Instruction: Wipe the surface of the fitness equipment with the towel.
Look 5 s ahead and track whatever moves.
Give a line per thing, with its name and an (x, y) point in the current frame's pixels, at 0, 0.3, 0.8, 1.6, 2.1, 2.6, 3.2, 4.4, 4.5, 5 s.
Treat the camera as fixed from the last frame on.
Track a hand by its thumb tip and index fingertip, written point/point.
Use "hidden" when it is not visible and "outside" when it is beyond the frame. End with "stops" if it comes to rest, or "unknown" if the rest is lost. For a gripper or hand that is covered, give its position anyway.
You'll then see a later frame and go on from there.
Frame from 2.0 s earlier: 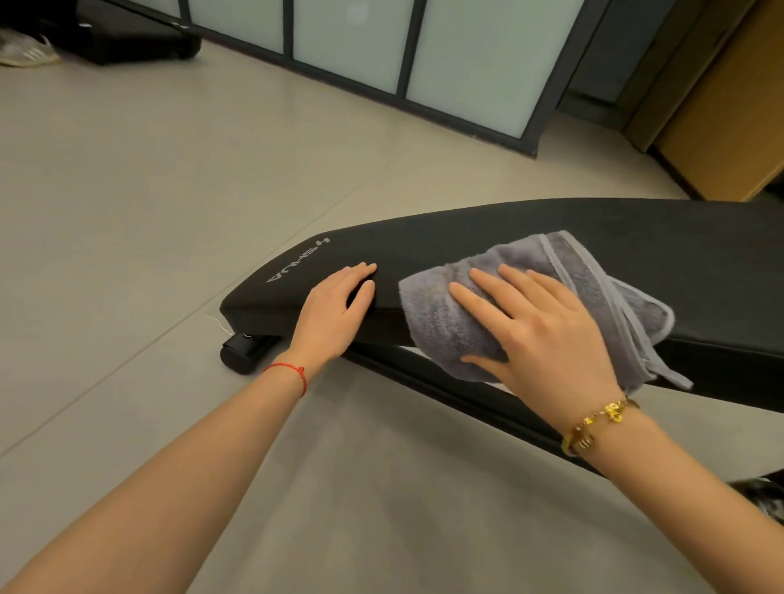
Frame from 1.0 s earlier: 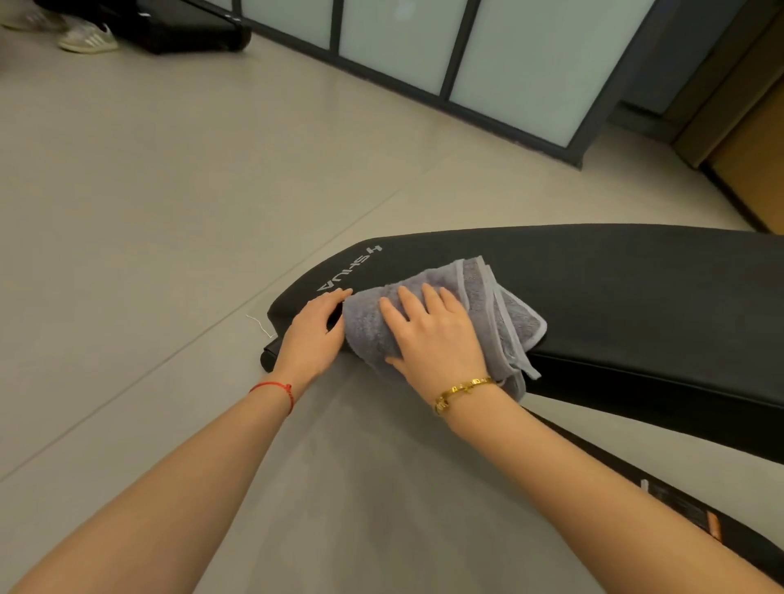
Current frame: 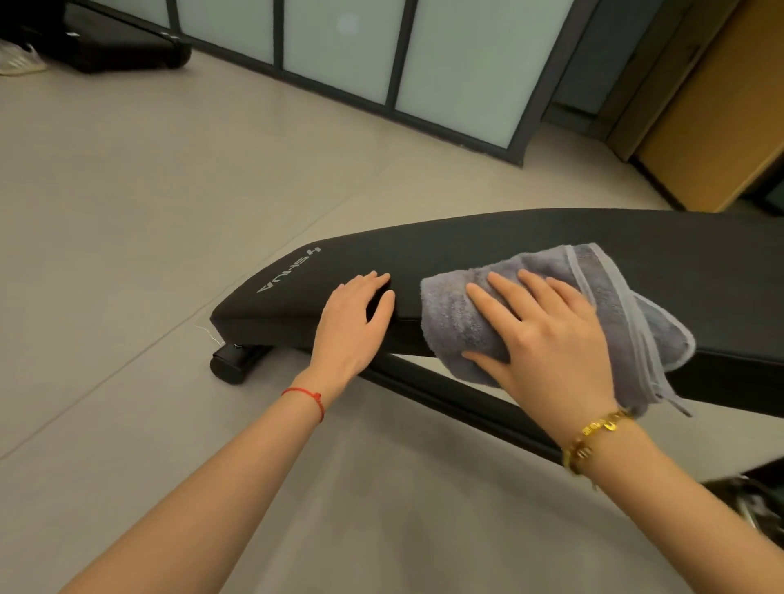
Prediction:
gray towel: (551, 321) (565, 324) (594, 328) (516, 319) (530, 322) (640, 327) outside outside outside outside
left hand: (386, 292)/(384, 271) (387, 294)/(387, 274) (387, 294)/(388, 275) (389, 295)/(390, 275) (390, 294)/(389, 273) (469, 282)/(466, 258) (638, 289)/(619, 263) outside/(772, 282) outside outside
right hand: (469, 353)/(480, 291) (494, 358)/(500, 298) (520, 364)/(522, 300) (450, 354)/(453, 295) (456, 351)/(465, 293) (546, 348)/(561, 285) (738, 382)/(765, 317) outside outside outside

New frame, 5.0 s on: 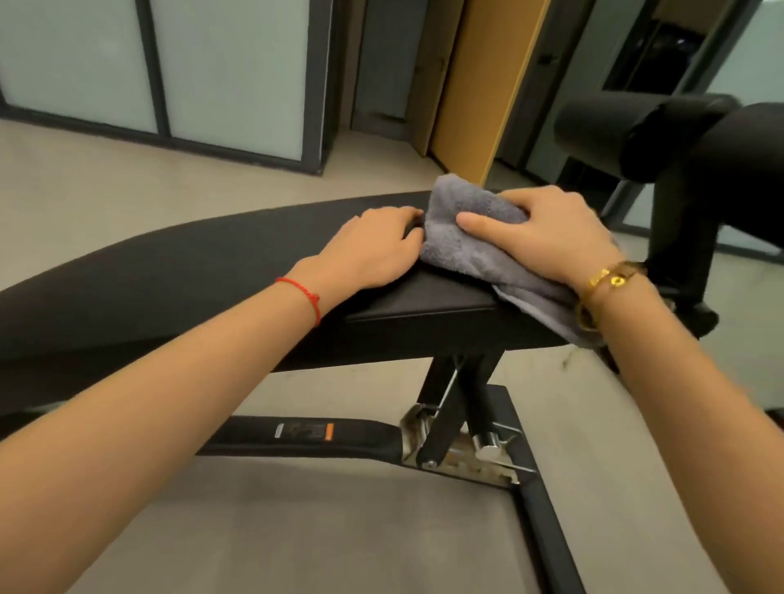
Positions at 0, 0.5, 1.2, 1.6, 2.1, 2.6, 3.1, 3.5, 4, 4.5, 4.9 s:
gray towel: (502, 255) (530, 244) (524, 218) (508, 209) (394, 212) (412, 205) (475, 191) (529, 215) (553, 259) (550, 277) (543, 311)
left hand: (419, 228)/(424, 220) (433, 212)/(424, 192) (428, 219)/(422, 199) (430, 224)/(420, 208) (337, 208)/(319, 199) (324, 215)/(309, 207) (406, 208)/(403, 196) (416, 227)/(415, 211) (421, 240)/(420, 214) (419, 242)/(419, 213) (414, 216)/(416, 212)
right hand: (458, 207)/(479, 222) (515, 215)/(559, 207) (498, 197)/(537, 197) (487, 194)/(521, 192) (362, 197)/(373, 212) (375, 191)/(390, 213) (450, 172)/(471, 192) (500, 199)/(548, 216) (542, 227)/(585, 262) (548, 232)/(585, 296) (534, 278)/(604, 329)

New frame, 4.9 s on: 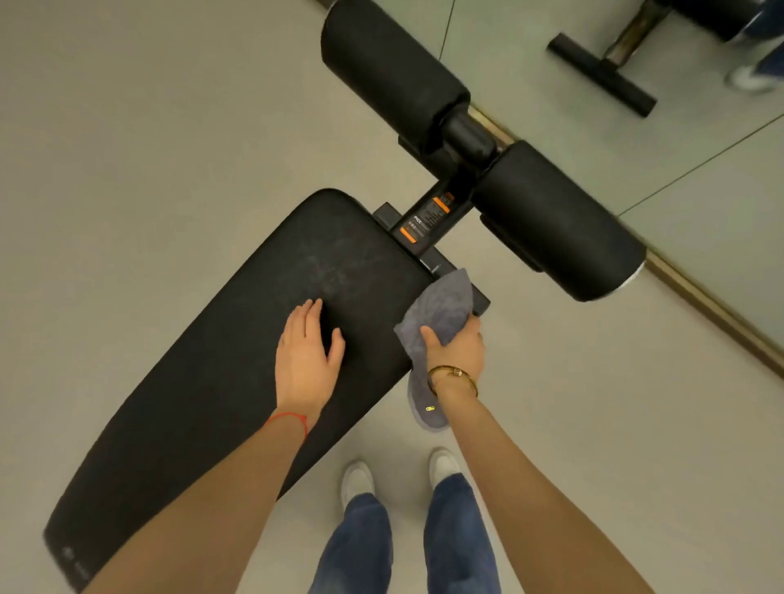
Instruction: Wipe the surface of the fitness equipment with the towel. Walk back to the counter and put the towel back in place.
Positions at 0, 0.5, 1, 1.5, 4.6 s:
gray towel: (437, 337) outside outside outside outside
left hand: (334, 330)/(317, 302) (340, 453)/(348, 428) (444, 563)/(432, 544) outside outside
right hand: (425, 325)/(464, 315) (593, 583)/(649, 509) outside outside outside

